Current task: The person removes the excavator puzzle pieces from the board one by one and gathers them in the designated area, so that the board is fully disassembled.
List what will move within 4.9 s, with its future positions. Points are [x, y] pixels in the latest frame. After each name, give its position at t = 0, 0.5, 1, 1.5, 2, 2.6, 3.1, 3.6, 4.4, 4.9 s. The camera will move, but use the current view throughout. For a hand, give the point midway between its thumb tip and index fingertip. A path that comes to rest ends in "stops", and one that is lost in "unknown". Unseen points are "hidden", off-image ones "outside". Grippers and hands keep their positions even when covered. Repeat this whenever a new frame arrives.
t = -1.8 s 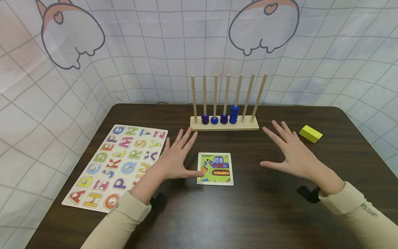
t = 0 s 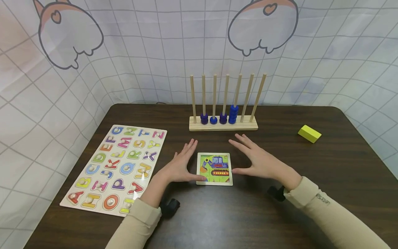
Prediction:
right hand: [229, 154] [221, 157] [214, 157] [209, 157] [205, 159] [202, 162] stops

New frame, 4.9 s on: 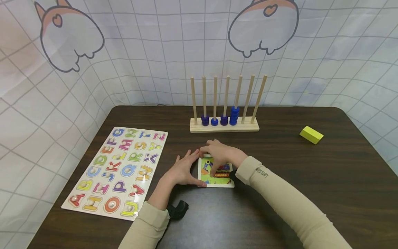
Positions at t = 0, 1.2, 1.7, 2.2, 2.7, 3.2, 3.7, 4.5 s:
green corner jigsaw piece with excavator arm: [206, 160] [206, 159] [207, 158] [213, 158] [226, 157] [239, 155] [247, 156] [251, 156]
right hand: [204, 165] [204, 159] [206, 159] [211, 157] [224, 156] [238, 154] [245, 155] [249, 155]

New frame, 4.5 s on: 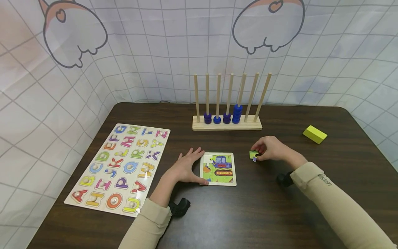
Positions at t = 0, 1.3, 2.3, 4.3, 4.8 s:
right hand: [252, 154] [245, 152] [227, 156] [214, 161] [214, 160]

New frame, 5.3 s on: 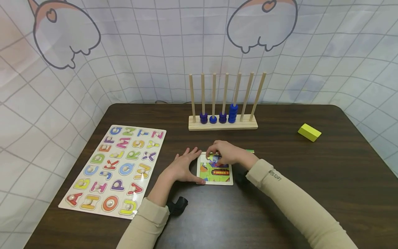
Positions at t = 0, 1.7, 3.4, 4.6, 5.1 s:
green and blue edge jigsaw piece with cab window: [213, 157] [215, 157] [244, 152] [265, 154] [265, 154]
right hand: [210, 159] [213, 158] [243, 152] [264, 153] [265, 154]

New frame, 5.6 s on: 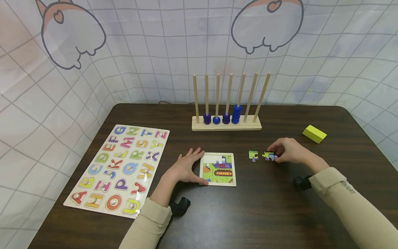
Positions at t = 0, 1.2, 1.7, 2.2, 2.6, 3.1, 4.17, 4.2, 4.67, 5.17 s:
right hand: [268, 155] [239, 155] [230, 156] [225, 158] [224, 159] [223, 160] [224, 161] [224, 161] [223, 160] [227, 157]

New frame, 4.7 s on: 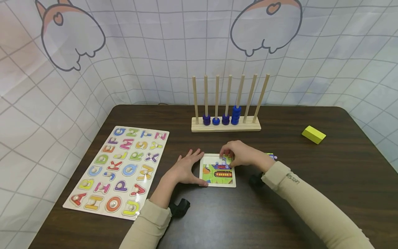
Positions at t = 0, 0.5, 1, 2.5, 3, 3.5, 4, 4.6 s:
green and purple corner jigsaw piece with cab rear: [228, 159] [231, 160] [239, 158] [282, 157] stops
right hand: [223, 161] [227, 158] [236, 157] [277, 155] [279, 156] [279, 155] [272, 154] [259, 154]

